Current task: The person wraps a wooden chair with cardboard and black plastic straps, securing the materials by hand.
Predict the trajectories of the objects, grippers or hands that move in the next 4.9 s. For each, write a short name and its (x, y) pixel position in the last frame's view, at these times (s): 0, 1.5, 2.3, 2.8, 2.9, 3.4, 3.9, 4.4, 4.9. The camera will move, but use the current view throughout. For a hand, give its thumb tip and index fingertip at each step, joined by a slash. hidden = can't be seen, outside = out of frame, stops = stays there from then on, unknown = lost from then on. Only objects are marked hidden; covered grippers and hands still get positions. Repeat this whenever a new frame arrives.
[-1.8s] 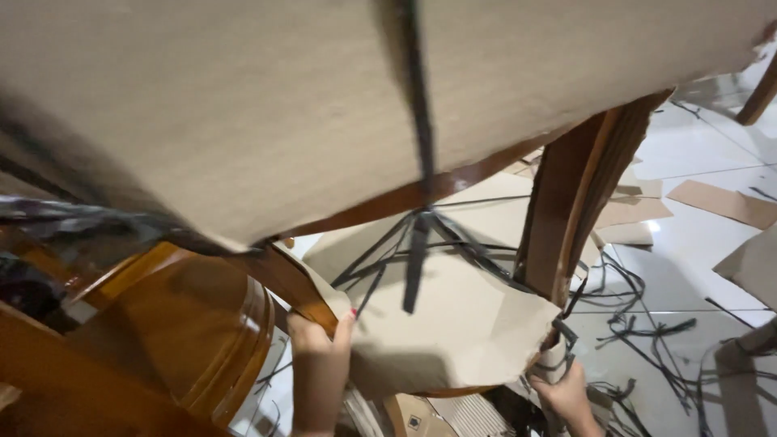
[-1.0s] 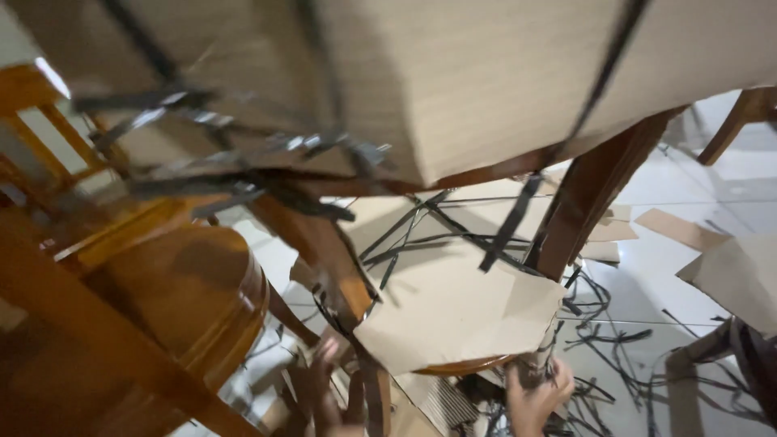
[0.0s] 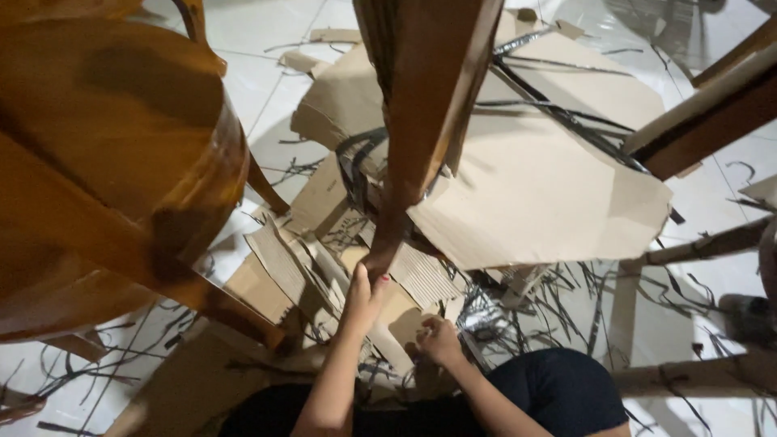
wooden chair wrapped in cardboard: (492, 152) (490, 147) (474, 140) (490, 124) stops
corrugated cardboard strip: (386, 342) (400, 340) (452, 329) (445, 292) (446, 292) (434, 267) (429, 260) (405, 252) (421, 278)
left hand: (384, 274)/(363, 260) (390, 277)/(369, 257) (388, 275)/(368, 254) (432, 321)/(415, 269) (424, 310)/(413, 277) (408, 275)/(394, 271) (399, 273)/(389, 272) (410, 296)/(392, 307) (410, 291)/(400, 285)
right hand: (420, 335)/(422, 325) (454, 367)/(438, 354) (537, 294)/(520, 287) (477, 256)/(461, 240) (469, 258)/(454, 242) (481, 258)/(472, 280) (403, 309)/(414, 308) (420, 293)/(427, 297) (430, 271)/(441, 237)

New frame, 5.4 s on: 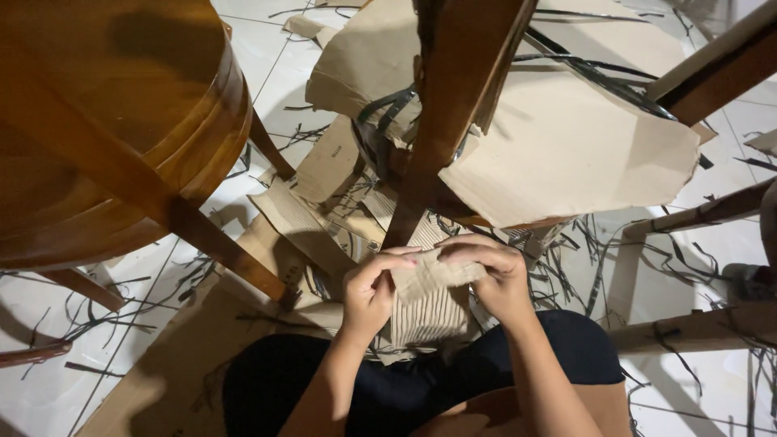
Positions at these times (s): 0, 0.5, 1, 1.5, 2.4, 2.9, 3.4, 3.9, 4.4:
corrugated cardboard strip: (431, 295) (427, 291) (429, 292) (429, 300) (421, 303) (438, 287) (425, 265) (442, 247) (441, 251)
left hand: (393, 262)/(412, 264) (392, 264)/(404, 262) (414, 263)/(416, 253) (430, 269)/(425, 264) (394, 260)/(407, 264) (396, 275)/(423, 249) (408, 257)/(405, 244) (377, 293)/(370, 270) (382, 314)/(367, 266)
right hand: (450, 259)/(445, 262) (444, 272)/(438, 273) (451, 270)/(442, 248) (434, 271)/(430, 264) (496, 284)/(410, 257) (448, 269)/(460, 259) (430, 262)/(437, 254) (445, 264)/(454, 264) (446, 259)/(454, 250)

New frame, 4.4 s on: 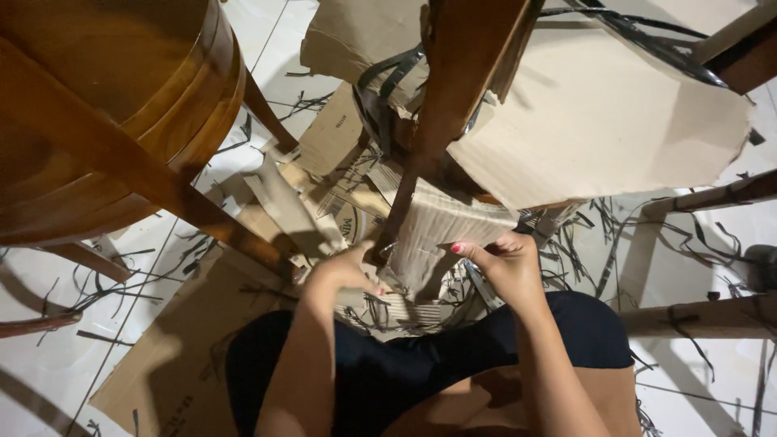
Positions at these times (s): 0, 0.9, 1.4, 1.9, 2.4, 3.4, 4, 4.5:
wooden chair wrapped in cardboard: (522, 63) (522, 63) (522, 63) (522, 63) (522, 63) (522, 63) (509, 69) (536, 54)
corrugated cardboard strip: (443, 237) (453, 233) (436, 224) (420, 213) (408, 224) (414, 202) (396, 212) (404, 236)
left hand: (381, 298)/(367, 247) (331, 248)/(323, 244) (357, 259)/(362, 252) (371, 242)/(368, 214) (405, 211)/(399, 183) (422, 235)/(409, 207) (414, 222)/(395, 194) (414, 235)/(390, 207)
right hand: (448, 246)/(458, 236) (465, 246)/(486, 267) (442, 234)/(460, 255) (424, 229)/(428, 224) (408, 229)/(414, 228) (428, 219)/(431, 203) (545, 226)/(573, 229) (552, 218)/(566, 205)

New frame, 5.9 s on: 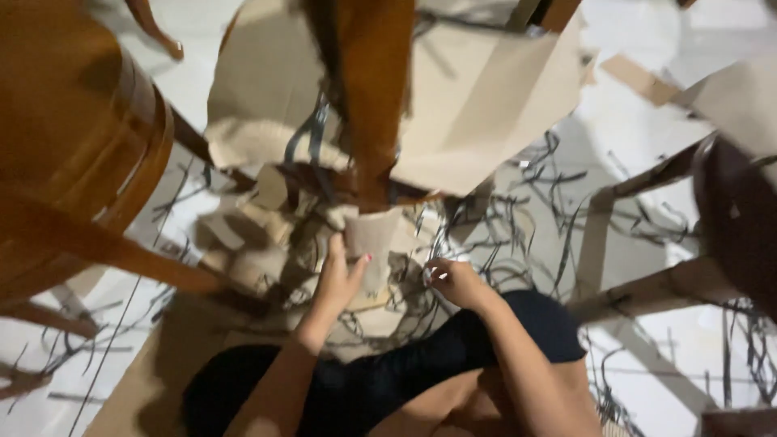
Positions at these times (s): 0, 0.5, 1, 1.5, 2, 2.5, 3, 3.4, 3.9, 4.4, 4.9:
wooden chair wrapped in cardboard: (401, 67) (408, 104) stops
corrugated cardboard strip: (371, 246) (380, 263) (380, 263) (380, 263) (380, 263) (380, 263) (380, 263) (380, 263) (380, 263) (380, 263) (383, 279)
black plastic strap: hidden hidden hidden (353, 319) (383, 293) (404, 294) (405, 309) (433, 291) (444, 229) (357, 232) (343, 239)
left hand: (369, 255)/(341, 231) (370, 289)/(348, 255) (337, 328)/(328, 324) (331, 310)/(334, 301) (361, 308)/(366, 320) (368, 305)/(372, 320) (365, 298)/(370, 317) (352, 301)/(357, 303) (338, 255)/(330, 238) (329, 235)/(337, 226) (292, 243)/(302, 227)
right hand: (432, 279)/(426, 266) (428, 279)/(427, 274) (412, 292)/(412, 289) (365, 329)/(368, 328) (414, 277)/(410, 291) (459, 262)/(453, 275) (439, 322)/(430, 320) (511, 282)/(506, 279) (461, 234)/(460, 232) (418, 229)/(418, 229) (413, 271)/(428, 239)

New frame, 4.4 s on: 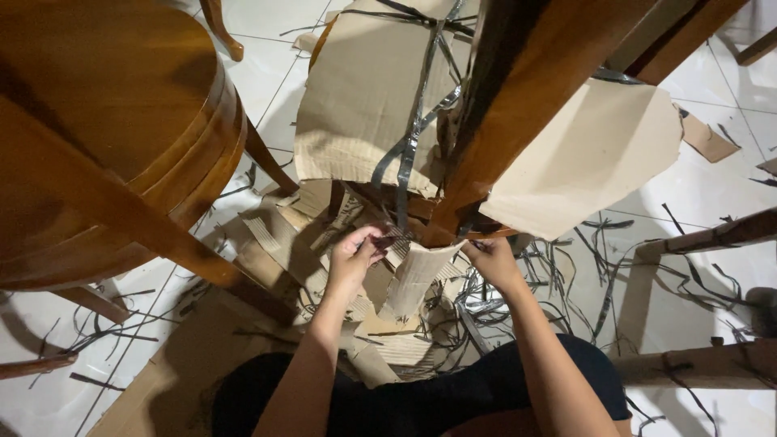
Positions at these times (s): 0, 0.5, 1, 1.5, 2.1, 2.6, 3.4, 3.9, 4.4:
corrugated cardboard strip: (416, 277) (415, 286) (414, 272) (410, 272) (405, 269) (418, 260) (423, 251) stops
black plastic strap: (395, 238) (384, 242) (377, 243) (356, 246) (432, 271) (441, 266) (440, 267) (431, 288) (425, 285)
left hand: (368, 238)/(376, 230) (336, 239)/(348, 225) (335, 241)/(348, 228) (295, 255)/(305, 236) (452, 324)/(486, 305) (457, 305)/(464, 291) (423, 259)/(428, 266) (439, 270)/(445, 265) (430, 265)/(443, 271)
right hand: (454, 243)/(454, 243) (446, 281)/(464, 253) (419, 264)/(464, 250) (411, 251)/(462, 244) (407, 247)/(450, 239) (433, 246)/(450, 251) (427, 269)/(446, 253) (435, 303)/(428, 299) (433, 275)/(441, 261)

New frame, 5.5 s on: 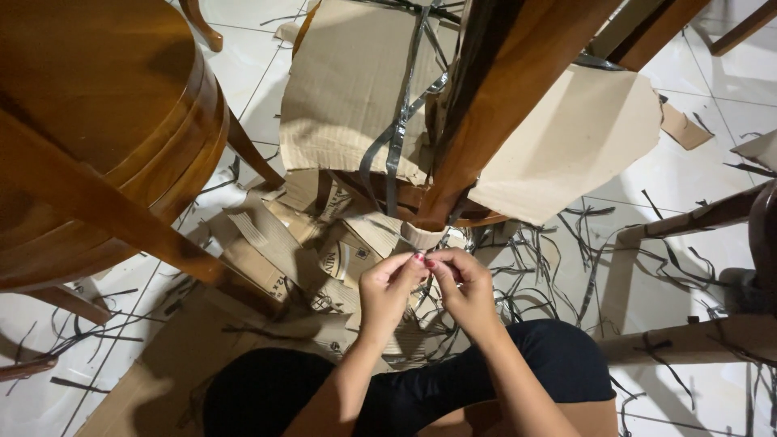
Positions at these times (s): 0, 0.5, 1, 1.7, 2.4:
black plastic strap: (420, 252) (414, 263) (403, 273) (410, 249) (425, 251)
left hand: (423, 257)/(423, 254) (402, 273)/(406, 268) (383, 266)/(386, 271) (355, 240)/(376, 237) (419, 250)/(420, 254)
right hand: (427, 260)/(421, 259) (427, 269)/(426, 266) (427, 277)/(431, 286) (431, 252)/(441, 258) (433, 253)/(443, 257)

